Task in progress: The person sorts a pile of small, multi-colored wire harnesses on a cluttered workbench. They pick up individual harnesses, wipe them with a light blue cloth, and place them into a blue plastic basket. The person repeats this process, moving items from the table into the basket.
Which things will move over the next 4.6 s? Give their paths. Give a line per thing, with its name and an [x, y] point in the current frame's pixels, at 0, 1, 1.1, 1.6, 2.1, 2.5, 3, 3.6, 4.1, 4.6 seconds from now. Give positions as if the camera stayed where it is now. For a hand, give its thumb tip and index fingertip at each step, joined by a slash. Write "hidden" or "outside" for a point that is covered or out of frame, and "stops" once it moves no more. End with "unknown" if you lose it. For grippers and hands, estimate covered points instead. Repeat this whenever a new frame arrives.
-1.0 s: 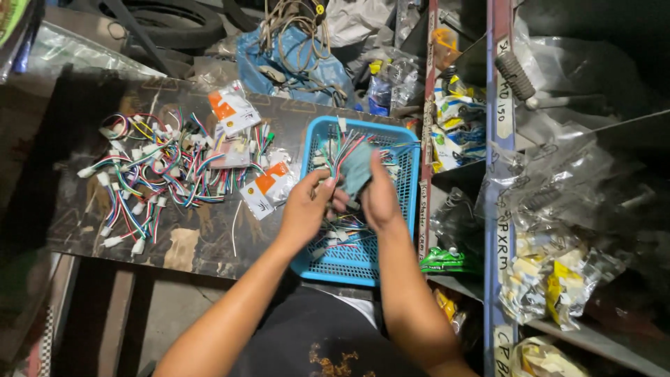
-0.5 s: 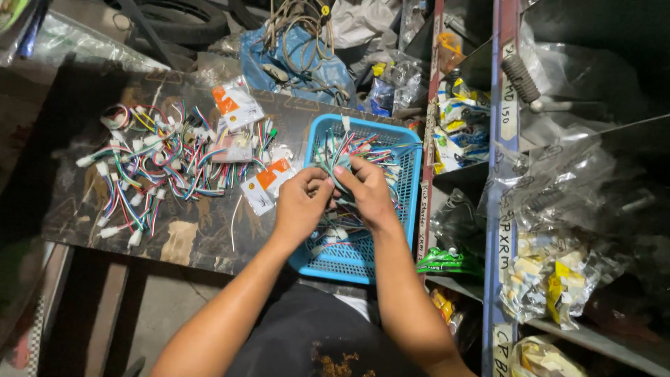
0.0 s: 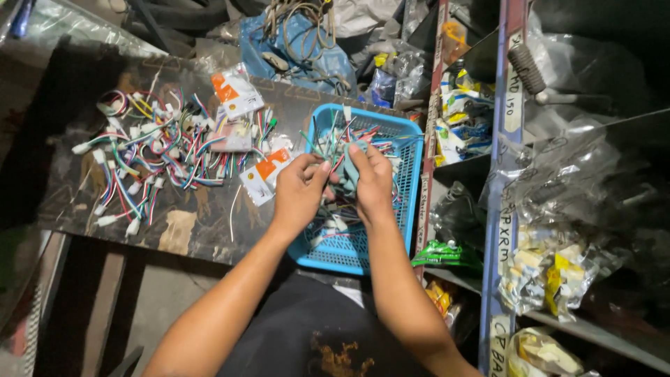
light blue cloth: [351, 170] [393, 158] [393, 156] [332, 173] [401, 153] [327, 172] [330, 173] [325, 175] [334, 164] [332, 173]
multi-colored wire harness with white connector: [327, 157] [294, 162] [285, 157] [319, 158] [307, 158] [309, 168] [313, 166] [297, 167] [304, 148] [317, 162]
left hand: [326, 165]/[327, 161] [285, 157]/[287, 154] [277, 156]/[279, 154] [317, 167]/[319, 159] [299, 167]/[300, 161] [309, 170]/[309, 166] [309, 168]/[313, 166] [287, 158]/[297, 162] [303, 152]/[308, 155] [317, 168]/[317, 161]
right hand: [354, 143]/[351, 152] [419, 138]/[406, 136] [421, 138]/[411, 138] [322, 162]/[321, 167] [413, 131]/[410, 127] [314, 165]/[314, 167] [316, 162]/[319, 169] [314, 163]/[311, 163] [349, 155]/[347, 125] [320, 161]/[324, 167]

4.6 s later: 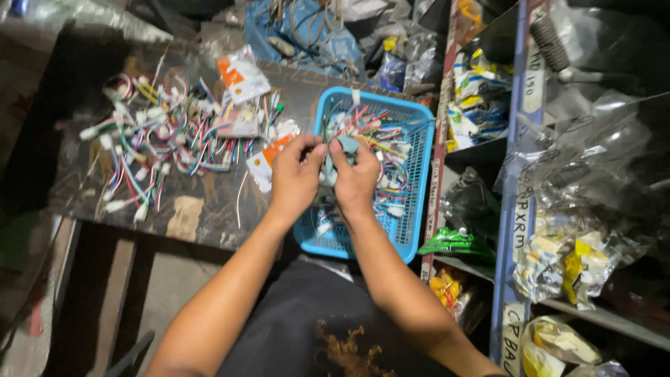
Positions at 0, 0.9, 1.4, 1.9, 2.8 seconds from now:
light blue cloth: [339, 155] [339, 150] [334, 150] [339, 158] [324, 157]
multi-colored wire harness with white connector: [325, 145] [319, 154] [318, 158] [311, 144] [314, 156]
left hand: [325, 150]/[324, 143] [318, 147]/[316, 142] [318, 147]/[314, 140] [303, 136]/[316, 143] [310, 165]/[308, 146]
right hand: [327, 143]/[332, 149] [331, 148]/[337, 136] [335, 134]/[330, 133] [323, 149]/[324, 145] [318, 150]/[320, 150]

